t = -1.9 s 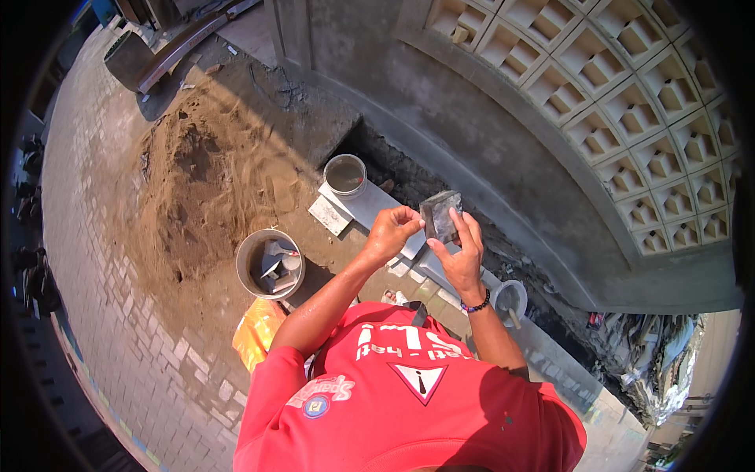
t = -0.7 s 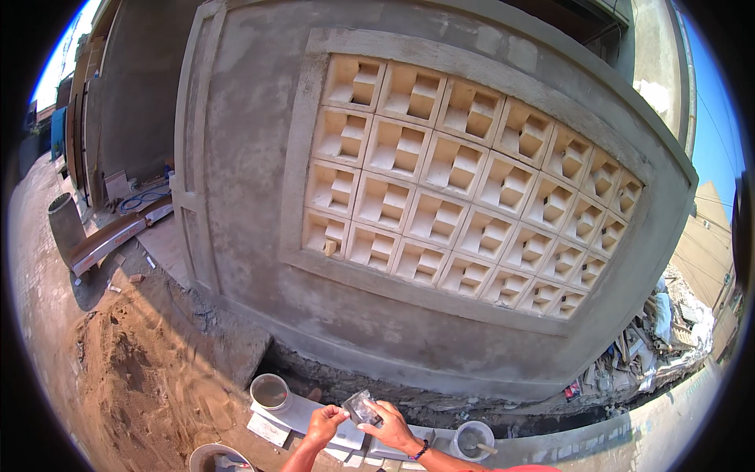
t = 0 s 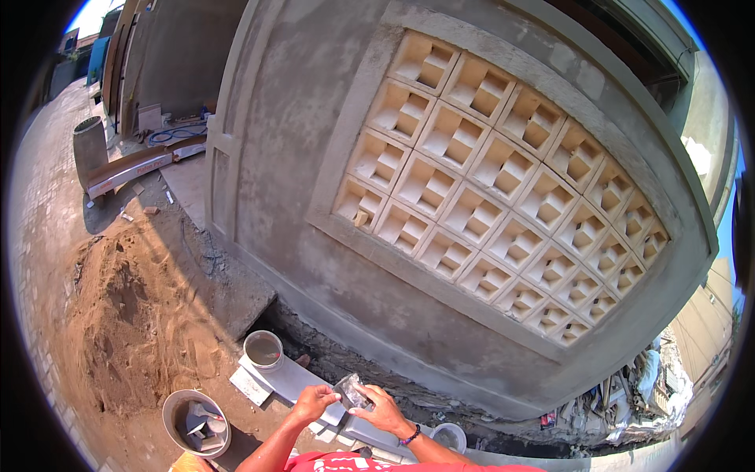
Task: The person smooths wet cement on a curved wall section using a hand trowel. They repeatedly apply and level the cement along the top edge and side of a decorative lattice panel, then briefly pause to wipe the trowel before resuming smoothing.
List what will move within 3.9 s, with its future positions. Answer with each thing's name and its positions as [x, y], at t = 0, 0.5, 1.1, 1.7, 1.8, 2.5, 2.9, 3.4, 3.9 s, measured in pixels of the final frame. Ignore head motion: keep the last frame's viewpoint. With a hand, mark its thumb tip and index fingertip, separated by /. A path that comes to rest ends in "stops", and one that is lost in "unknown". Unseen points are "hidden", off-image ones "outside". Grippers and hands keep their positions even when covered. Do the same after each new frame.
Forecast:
small dark rectangular hand trowel: [352, 392] [358, 389] [357, 388] [354, 388] [353, 391] [353, 388] [354, 390] [351, 418] [367, 426]
left hand: [339, 397]/[334, 400] [341, 391]/[341, 396] [348, 399]/[345, 404] [348, 416]/[341, 411] [347, 415]/[338, 412] [340, 410]/[336, 411] [292, 424]/[286, 422] outside [210, 467]/[213, 471]
right hand: [352, 411]/[356, 385] [357, 407]/[364, 380] [353, 407]/[363, 380] [351, 405]/[363, 381] [350, 407]/[362, 383] [352, 405]/[363, 381] [363, 395]/[358, 383] [352, 422]/[355, 409] [359, 424]/[367, 422]

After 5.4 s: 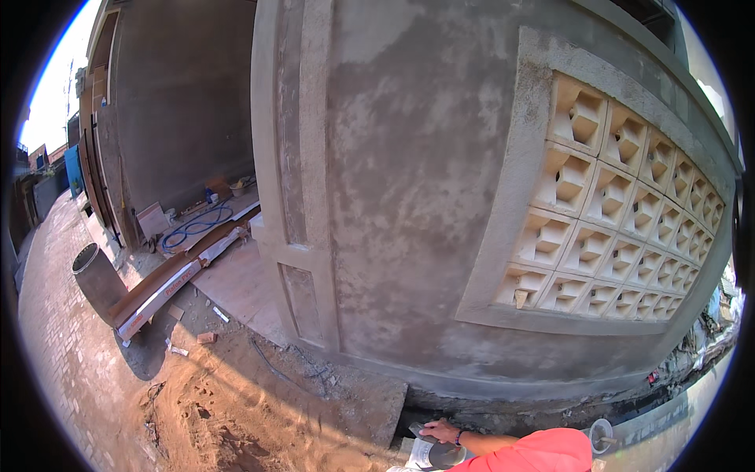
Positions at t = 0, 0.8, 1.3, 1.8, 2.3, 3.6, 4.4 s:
small dark rectangular hand trowel: [422, 432] [432, 421] [456, 412] [412, 456] [396, 461] [443, 467] outside
left hand: [321, 458]/[319, 459] [300, 280]/[297, 269] [320, 134]/[307, 117] [317, 131]/[304, 117] [326, 136]/[314, 122] unknown
right hand: [420, 434]/[425, 429] [420, 421]/[428, 425] [456, 405]/[456, 416] [420, 452]/[411, 458] [398, 459]/[401, 466] [429, 462]/outside outside

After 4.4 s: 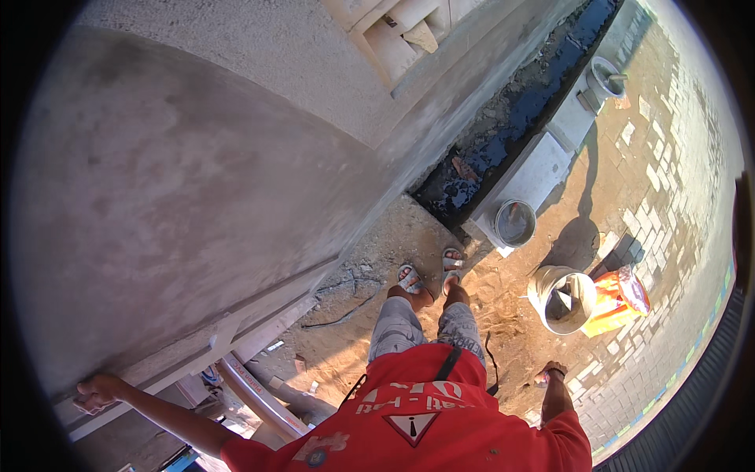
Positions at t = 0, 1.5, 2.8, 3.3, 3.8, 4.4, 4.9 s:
left hand: [76, 384]/[76, 399] [106, 384]/[96, 407] unknown

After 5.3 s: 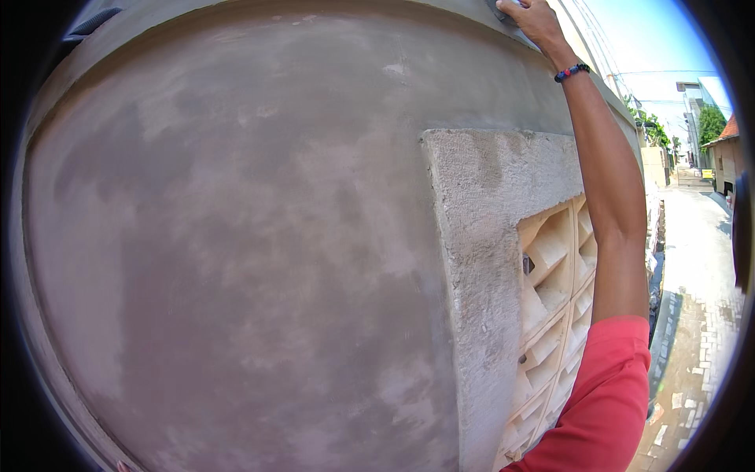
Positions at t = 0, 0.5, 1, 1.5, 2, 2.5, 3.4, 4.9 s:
small dark rectangular hand trowel: [501, 9] [459, 3] [453, 9] outside outside outside outside [543, 25]
right hand: [513, 11]/outside outside [477, 10]/outside outside outside outside outside [531, 10]/[538, 2]

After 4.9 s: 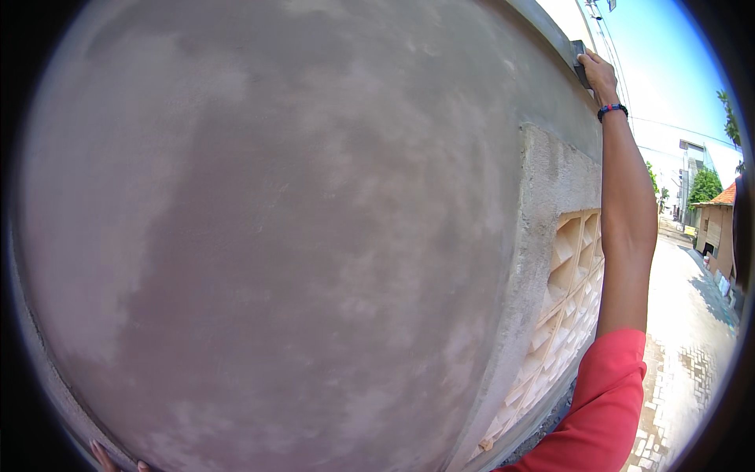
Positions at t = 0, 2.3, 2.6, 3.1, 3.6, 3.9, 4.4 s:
small dark rectangular hand trowel: [582, 64] [577, 63] [542, 18] [557, 39] [545, 24] outside outside
right hand: [577, 49]/[583, 44] [578, 56]/[582, 51] [542, 18]/[544, 7] [553, 27]/[560, 20] [545, 18]/[552, 10] outside outside

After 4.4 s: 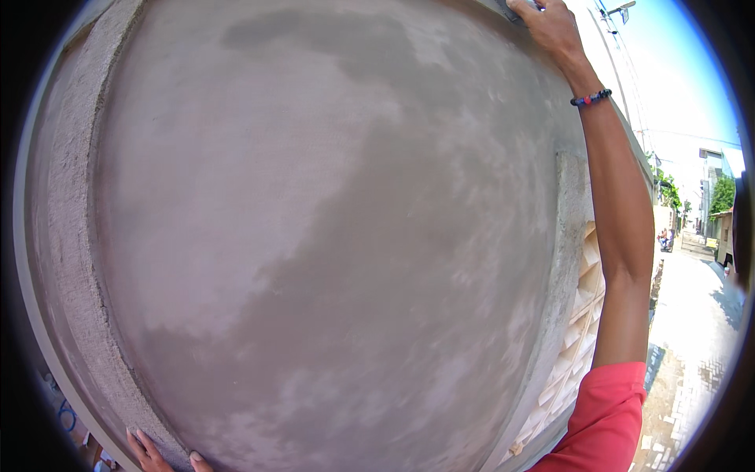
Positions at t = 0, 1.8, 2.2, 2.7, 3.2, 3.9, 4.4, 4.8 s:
small dark rectangular hand trowel: [512, 9] outside outside outside outside [545, 22] [566, 36] [578, 51]
left hand: [195, 448]/[143, 434] [216, 452]/[155, 427] [223, 455]/[161, 429] [224, 453]/[162, 430] [219, 451]/[160, 426] [215, 449]/[155, 426] [207, 447]/[150, 427] [197, 452]/[147, 433]
right hand: [527, 8]/outside outside outside outside outside [532, 14]/[537, 0] [561, 27]/[568, 18] [575, 48]/[577, 36]

